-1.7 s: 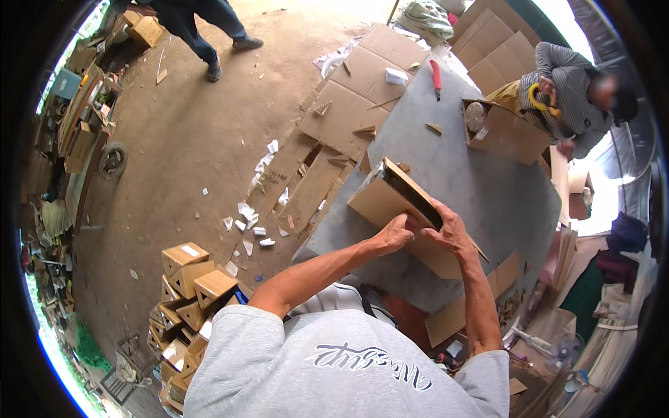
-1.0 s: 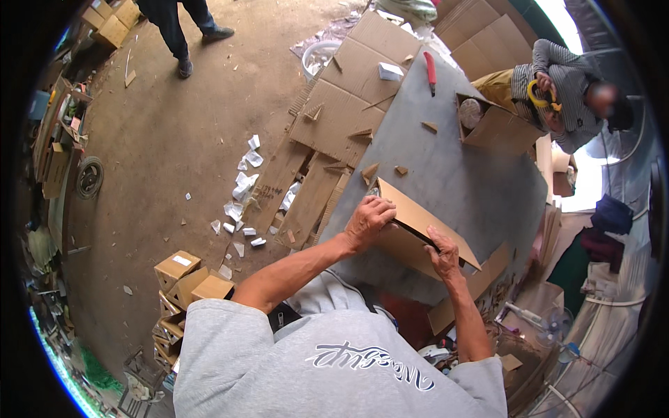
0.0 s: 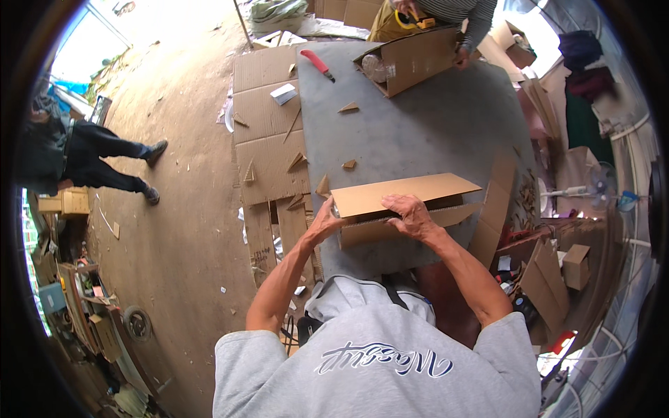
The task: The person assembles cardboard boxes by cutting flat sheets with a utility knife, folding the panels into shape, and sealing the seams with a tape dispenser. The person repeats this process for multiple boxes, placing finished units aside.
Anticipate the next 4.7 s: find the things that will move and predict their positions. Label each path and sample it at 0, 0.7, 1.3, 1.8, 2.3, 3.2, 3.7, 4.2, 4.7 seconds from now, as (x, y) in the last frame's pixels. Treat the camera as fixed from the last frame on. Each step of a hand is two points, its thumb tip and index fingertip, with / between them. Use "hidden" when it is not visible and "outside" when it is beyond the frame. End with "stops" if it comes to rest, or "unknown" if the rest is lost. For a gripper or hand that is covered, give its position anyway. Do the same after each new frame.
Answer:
white tape dispenser with yellow roll: (492, 299) (492, 299) (492, 299) (492, 299) (481, 294) (430, 236) (432, 230) (434, 223) (431, 236)
left hand: (353, 220)/(345, 195) (363, 220)/(365, 194) (380, 212)/(389, 191) (380, 203)/(391, 186) (390, 206)/(398, 190) (407, 215)/(413, 200) (433, 198)/(431, 205) (428, 187)/(426, 193) (415, 171)/(413, 174)
right hand: (389, 223)/(384, 204) (379, 217)/(376, 204) (415, 203)/(419, 196) (479, 277)/(491, 273) (474, 286)/(478, 292) (426, 256)/(422, 243) (433, 244)/(426, 237) (440, 227)/(428, 232) (437, 237)/(427, 242)

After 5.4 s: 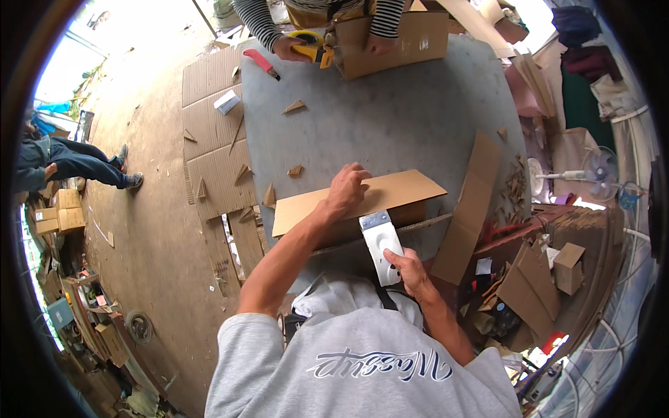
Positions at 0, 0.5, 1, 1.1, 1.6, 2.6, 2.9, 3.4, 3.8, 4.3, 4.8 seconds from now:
white tape dispenser with yellow roll: (383, 247) (382, 247) (387, 240) (389, 237) (384, 250) (373, 266) (373, 258) (376, 269) (425, 307) (424, 291) (428, 244)
left hand: (371, 190)/(370, 183) (346, 237)/(352, 209) (355, 234)/(350, 209) (359, 235)/(351, 209) (354, 228)/(350, 215) (351, 230)/(348, 221) (355, 238)/(375, 227) (346, 247)/(354, 241) (390, 252)/(393, 254) (413, 242)/(408, 246) (411, 170)/(406, 168)
right hand: (385, 250)/(377, 254) (384, 245)/(377, 250) (386, 231)/(382, 241) (388, 226)/(382, 234) (388, 237)/(379, 245) (376, 256)/(376, 269) (372, 246)/(373, 258) (371, 261)/(375, 263) (421, 311)/(421, 295) (423, 293)/(418, 284) (435, 242)/(421, 254)

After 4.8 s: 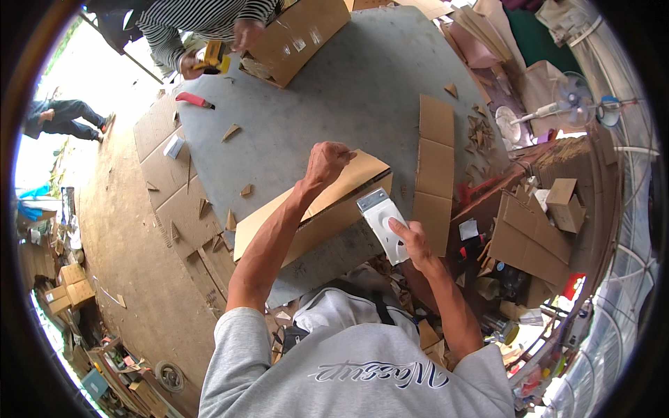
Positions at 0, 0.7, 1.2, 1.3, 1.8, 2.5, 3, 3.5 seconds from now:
white tape dispenser with yellow roll: (385, 225) (378, 216) (392, 248) (386, 247) (370, 229) (384, 282) (337, 282) (297, 261)
left hand: (351, 155)/(347, 156) (341, 192)/(348, 165) (349, 199)/(355, 173) (348, 199)/(354, 173) (348, 215)/(363, 193) (348, 251)/(354, 250) (315, 248)/(315, 248) (265, 189)/(266, 188)
right hand: (394, 221)/(386, 236) (388, 211)/(385, 227) (401, 242)/(393, 255) (393, 243)/(391, 257) (370, 219)/(372, 226) (395, 289)/(385, 281) (341, 285)/(345, 286) (299, 251)/(302, 270)

